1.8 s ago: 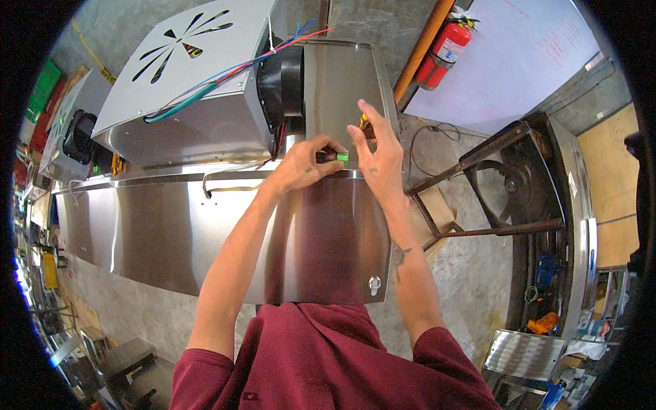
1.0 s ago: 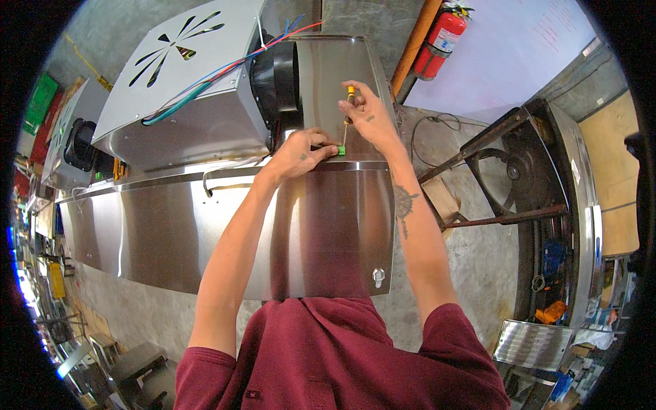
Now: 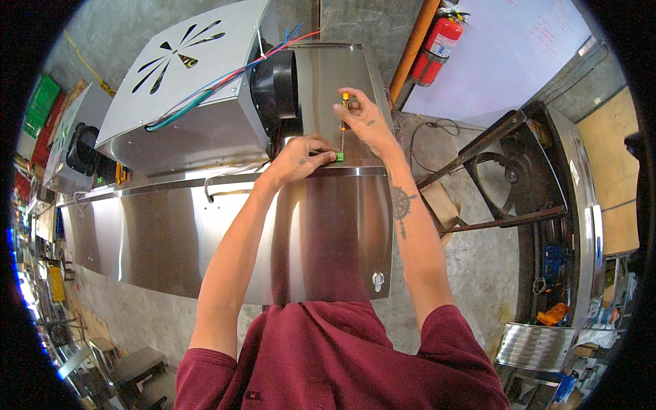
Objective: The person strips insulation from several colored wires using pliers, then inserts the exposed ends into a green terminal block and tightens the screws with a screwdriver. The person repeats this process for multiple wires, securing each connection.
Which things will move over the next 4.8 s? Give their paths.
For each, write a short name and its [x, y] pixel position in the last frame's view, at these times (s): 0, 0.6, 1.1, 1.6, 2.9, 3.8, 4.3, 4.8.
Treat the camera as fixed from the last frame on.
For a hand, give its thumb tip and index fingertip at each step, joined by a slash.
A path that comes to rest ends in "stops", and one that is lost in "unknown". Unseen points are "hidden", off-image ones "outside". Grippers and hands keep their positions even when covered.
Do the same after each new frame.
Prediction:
yellow-handled screwdriver: [344, 114] [346, 113] [344, 113] [360, 115] [356, 120] [343, 121] [342, 111] [341, 114]
right hand: [336, 111]/[338, 93] [336, 109]/[336, 94] [338, 110]/[338, 92] [353, 114]/[361, 93] [338, 127]/[355, 101] [340, 133]/[339, 102] [333, 119]/[337, 92] [334, 114]/[334, 92]

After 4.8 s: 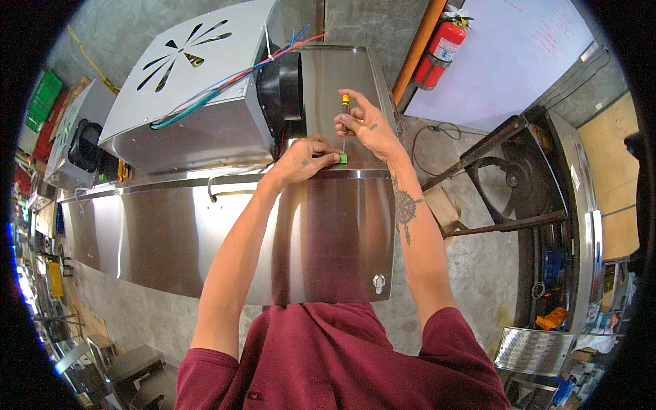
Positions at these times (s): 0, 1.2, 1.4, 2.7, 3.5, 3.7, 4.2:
yellow-handled screwdriver: [345, 116] [348, 115] [349, 115] [365, 124] [368, 126] [371, 127] [364, 125]
right hand: [338, 117]/[339, 94] [341, 115]/[341, 93] [348, 118]/[343, 95] [356, 130]/[369, 104] [362, 127]/[374, 101] [366, 126]/[380, 101] [356, 133]/[365, 104]

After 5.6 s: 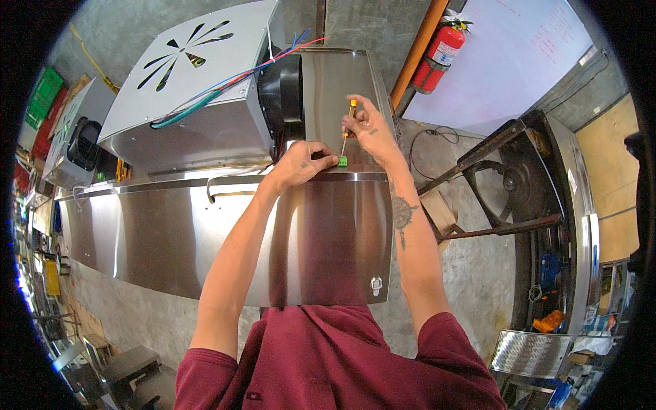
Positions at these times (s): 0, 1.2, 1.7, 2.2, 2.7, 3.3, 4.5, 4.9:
right hand: [341, 119]/[345, 100] [335, 121]/[339, 100] [335, 119]/[339, 97] [346, 122]/[347, 99] [353, 131]/[357, 107] [352, 135]/[359, 109] [338, 133]/[342, 109] [336, 120]/[343, 95]

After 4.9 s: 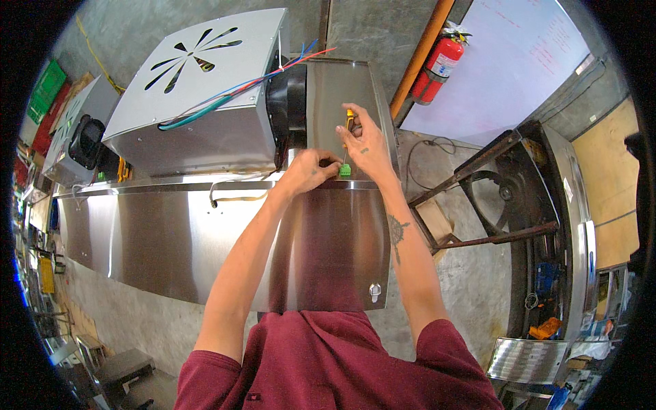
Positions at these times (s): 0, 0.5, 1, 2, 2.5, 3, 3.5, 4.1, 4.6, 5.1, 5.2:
yellow-handled screwdriver: [350, 125] [346, 127] [346, 127] [346, 128] [344, 127] [357, 128] [381, 159] [248, 198] [108, 207] [141, 154] [141, 151]
green terminal block: [345, 170] [346, 169] [344, 169] [345, 169] [344, 169] [345, 171] [344, 151] stops
left hand: [339, 168]/[335, 165] [339, 167]/[335, 164] [337, 167]/[335, 163] [338, 167]/[335, 164] [338, 168]/[334, 164] [337, 167]/[334, 164] [324, 149]/[323, 144] [238, 293]/[241, 286] [163, 342]/[164, 337] [151, 328]/[153, 325] [141, 320]/[144, 317]
right hand: [339, 129]/[347, 105] [337, 127]/[339, 109] [338, 127]/[340, 108] [340, 125]/[339, 108] [338, 125]/[337, 106] [356, 123]/[361, 103] [381, 152]/[393, 136] [261, 202]/[256, 184] [118, 203]/[121, 188] [151, 152]/[155, 146] [151, 153]/[156, 146]

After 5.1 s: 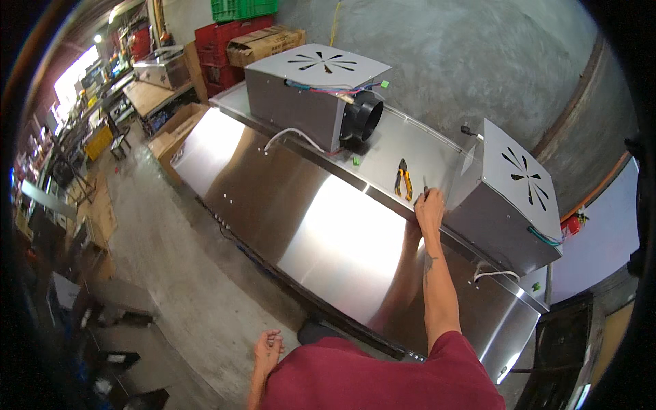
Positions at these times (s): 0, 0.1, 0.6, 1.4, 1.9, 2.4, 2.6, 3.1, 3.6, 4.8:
green terminal block: [356, 161] [356, 161] [356, 161] [368, 163] [379, 185] [363, 191] [355, 189] [355, 194] [339, 188] [292, 179]
green connector with colored wires: [384, 84] [384, 84] [384, 84] [384, 84] [390, 92] [343, 163] [343, 163] [343, 163] [309, 172] [291, 163]
left hand: [279, 336]/[277, 331] [273, 323]/[272, 319] [295, 216]/[296, 213] [342, 82]/[347, 75] [383, 97]/[390, 88] [356, 82]/[367, 71] [345, 92]/[353, 87] [342, 173]/[344, 159] [313, 178]/[317, 174] [285, 162]/[297, 165]
right hand: [425, 194]/[430, 192] [422, 194]/[428, 192] [425, 196]/[431, 191] [364, 162]/[369, 160] [373, 184]/[380, 183] [357, 187]/[363, 187] [351, 188]/[357, 190] [350, 194]/[365, 195] [332, 190]/[344, 190] [288, 184]/[299, 180]

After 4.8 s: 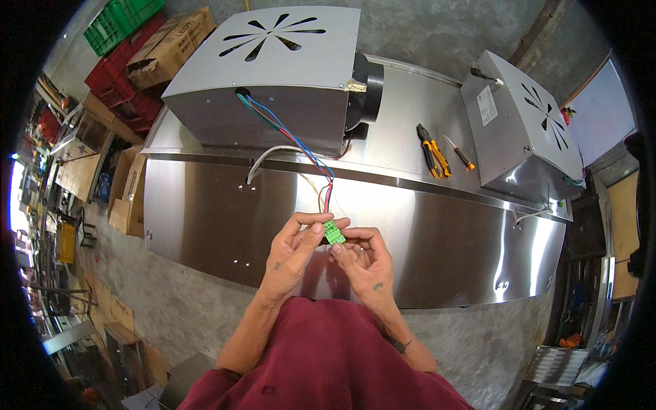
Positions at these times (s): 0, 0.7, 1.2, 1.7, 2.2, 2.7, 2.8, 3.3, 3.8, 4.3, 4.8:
green terminal block: [335, 238] [336, 237] [326, 246] [329, 265] [341, 240] [351, 247] [355, 247] [352, 251] [359, 246] [358, 245] [336, 204]
green connector with colored wires: [330, 227] [332, 225] [321, 232] [324, 249] [335, 226] [345, 231] [348, 233] [347, 240] [355, 236] [355, 231] [340, 198]
left hand: [318, 228]/[332, 218] [325, 246]/[331, 214] [315, 258]/[313, 219] [316, 268]/[312, 236] [328, 251]/[326, 212] [327, 252]/[334, 231] [324, 252]/[333, 231] [352, 286]/[340, 216] [356, 268]/[346, 213] [344, 274]/[333, 207] [319, 218]/[335, 193]
right hand: [335, 249]/[342, 232] [332, 245]/[338, 213] [322, 257]/[326, 215] [320, 272]/[328, 233] [329, 262]/[334, 207] [325, 271]/[330, 211] [328, 273]/[332, 215] [326, 272]/[338, 226] [329, 259]/[348, 223] [333, 261]/[343, 214] [317, 219]/[333, 182]

